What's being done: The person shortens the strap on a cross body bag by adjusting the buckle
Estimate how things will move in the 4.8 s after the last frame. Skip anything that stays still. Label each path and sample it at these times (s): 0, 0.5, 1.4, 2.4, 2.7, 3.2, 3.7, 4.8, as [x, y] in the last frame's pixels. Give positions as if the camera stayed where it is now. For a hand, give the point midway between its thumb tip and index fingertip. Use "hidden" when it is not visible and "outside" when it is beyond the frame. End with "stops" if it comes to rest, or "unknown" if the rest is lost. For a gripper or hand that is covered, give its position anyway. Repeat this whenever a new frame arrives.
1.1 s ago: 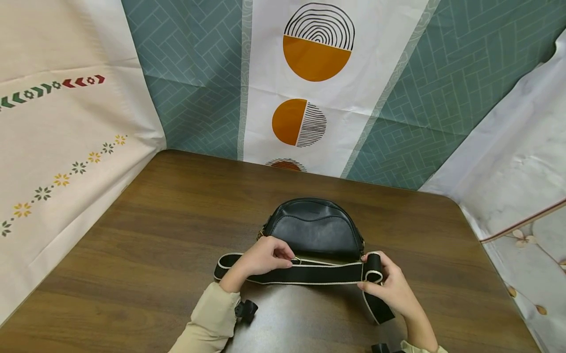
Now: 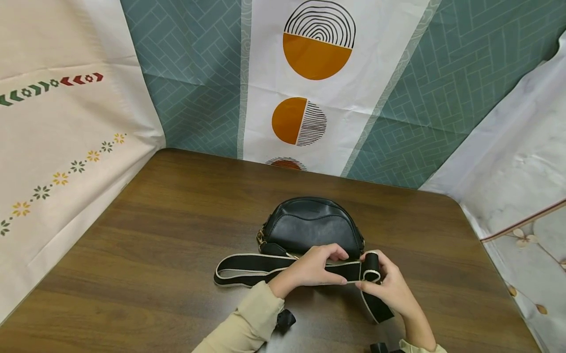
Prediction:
left hand: [345, 271] [348, 276] [324, 268] [301, 260] [300, 260] [314, 267] [332, 275] [330, 273]
right hand: [358, 273] [356, 273] [357, 276] [353, 275] [346, 273] [342, 267] [343, 271] [343, 278]

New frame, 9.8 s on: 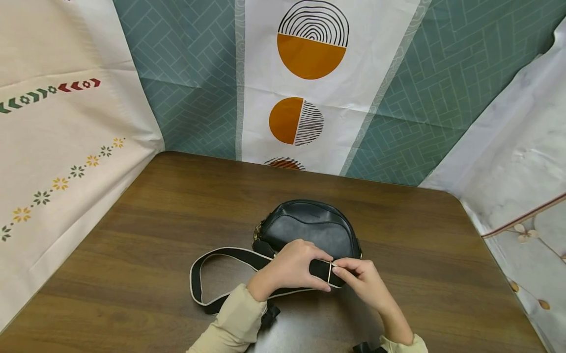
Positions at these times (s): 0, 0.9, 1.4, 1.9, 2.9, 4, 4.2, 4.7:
right hand: [331, 271] [343, 272] [339, 271] [333, 272] [340, 269] [337, 262] [335, 264] [328, 271]

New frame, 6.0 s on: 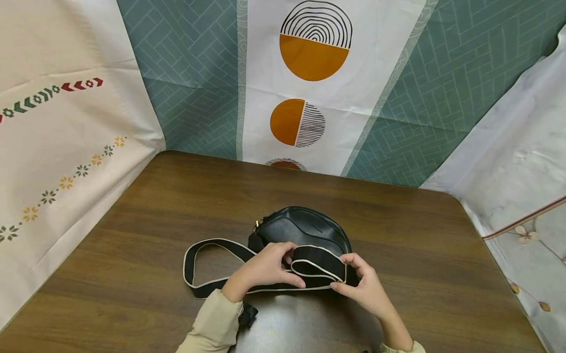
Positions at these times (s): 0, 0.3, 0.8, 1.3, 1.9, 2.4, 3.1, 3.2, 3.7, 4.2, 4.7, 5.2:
left hand: [299, 273] [296, 277] [294, 281] [292, 281] [287, 265] [275, 263] [242, 260] [238, 260] [229, 261] [210, 261] [214, 271] [242, 256]
right hand: [333, 274] [334, 274] [337, 272] [338, 272] [339, 274] [345, 278] [352, 281] [354, 281] [357, 282] [368, 284] [367, 292] [369, 292]

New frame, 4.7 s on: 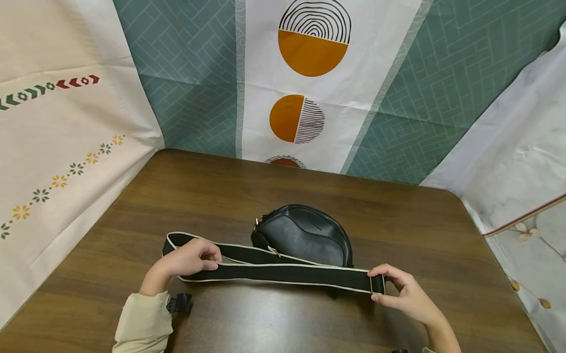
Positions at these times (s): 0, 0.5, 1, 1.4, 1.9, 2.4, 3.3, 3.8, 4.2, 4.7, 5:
black crossbody bag with strap: [303, 239] [303, 239] [305, 239] [305, 241] [305, 242] [306, 241] [317, 242] [320, 242] stops
left hand: [214, 269] [243, 253] [278, 257] [280, 261] [276, 262] [277, 256] [259, 254] [254, 249] [250, 247] [239, 238] [236, 239]
right hand: [369, 287] [370, 288] [364, 290] [359, 297] [362, 307] [364, 307] [381, 294] [396, 289] [410, 288] [417, 279] [412, 277]

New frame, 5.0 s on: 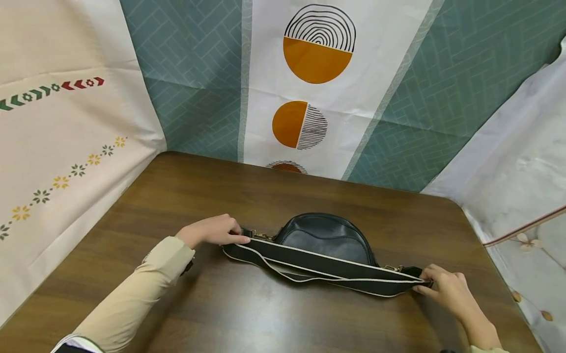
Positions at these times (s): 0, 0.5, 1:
left hand: [236, 244] [232, 255] [219, 266]
right hand: [414, 287] [407, 299] [403, 308]

